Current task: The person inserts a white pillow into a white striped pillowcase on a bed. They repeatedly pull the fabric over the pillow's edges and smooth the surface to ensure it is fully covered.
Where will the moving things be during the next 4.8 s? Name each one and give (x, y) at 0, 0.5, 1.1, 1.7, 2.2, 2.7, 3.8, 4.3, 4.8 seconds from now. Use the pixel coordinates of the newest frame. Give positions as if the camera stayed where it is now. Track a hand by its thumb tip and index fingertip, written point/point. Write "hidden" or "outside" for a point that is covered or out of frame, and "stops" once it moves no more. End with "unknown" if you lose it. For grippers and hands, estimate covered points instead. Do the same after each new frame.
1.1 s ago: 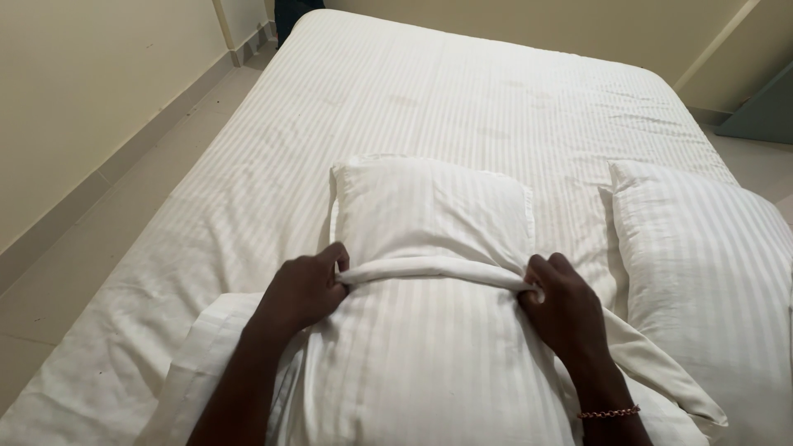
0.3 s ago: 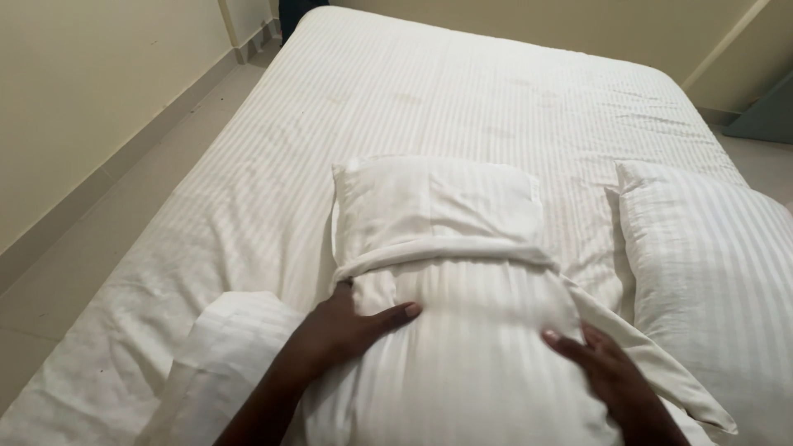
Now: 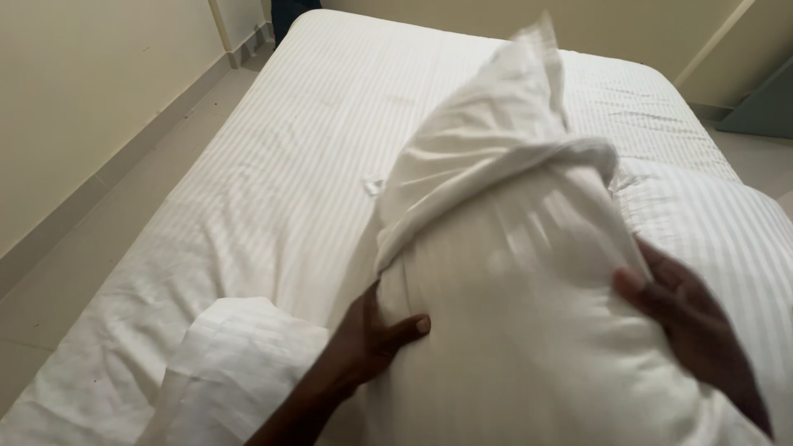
white pillow: (520, 310) (423, 283) (386, 309) (426, 318) (422, 328) (421, 336) stops
white striped pillowcase: (489, 130) (448, 178) (428, 191) (431, 190) (432, 197) (427, 198) (429, 199) (431, 202) (435, 202)
left hand: (434, 319)/(397, 276) (396, 350)/(400, 349) (369, 338)/(374, 325) (347, 311)/(324, 308) (343, 240)/(358, 219) (336, 239)/(332, 233) (360, 241)/(363, 231) (361, 241)/(366, 233) (372, 244)/(373, 240)
right hand: (659, 285)/(623, 251) (409, 378)/(381, 349) (466, 311)/(461, 322) (524, 299)/(536, 315) (520, 279)/(522, 266) (529, 258)/(523, 247) (510, 266)/(510, 255) (508, 272)/(503, 262) (489, 259)/(485, 250)

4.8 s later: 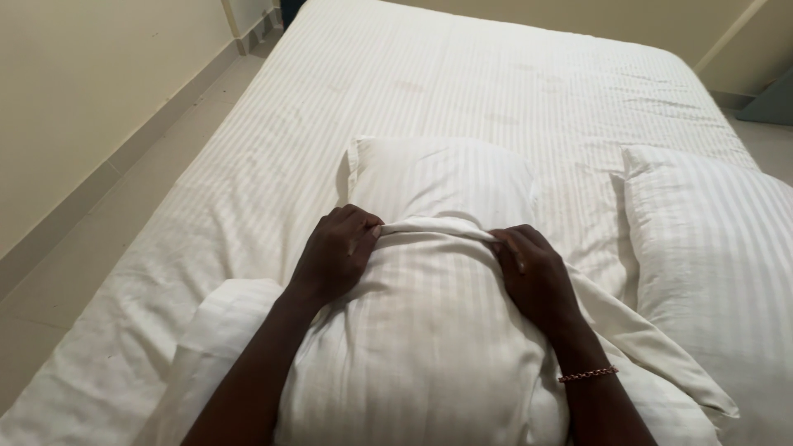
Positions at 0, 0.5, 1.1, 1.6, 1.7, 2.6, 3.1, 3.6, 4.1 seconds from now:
white pillow: (424, 328) (428, 332) (431, 336) stops
left hand: (377, 232)/(378, 228) (417, 240)/(418, 238) (432, 249)/(433, 245) (432, 244)/(437, 226) (431, 248)/(433, 243) (416, 251)/(423, 237) (396, 255)/(405, 237) (383, 255)/(395, 231) (369, 254)/(387, 226)
right hand: (495, 245)/(491, 237) (489, 245)/(485, 229) (472, 259)/(464, 244) (468, 263)/(460, 245) (469, 260)/(463, 244) (494, 264)/(490, 254) (503, 268)/(497, 256) (503, 288)/(509, 284) (516, 280)/(519, 272)

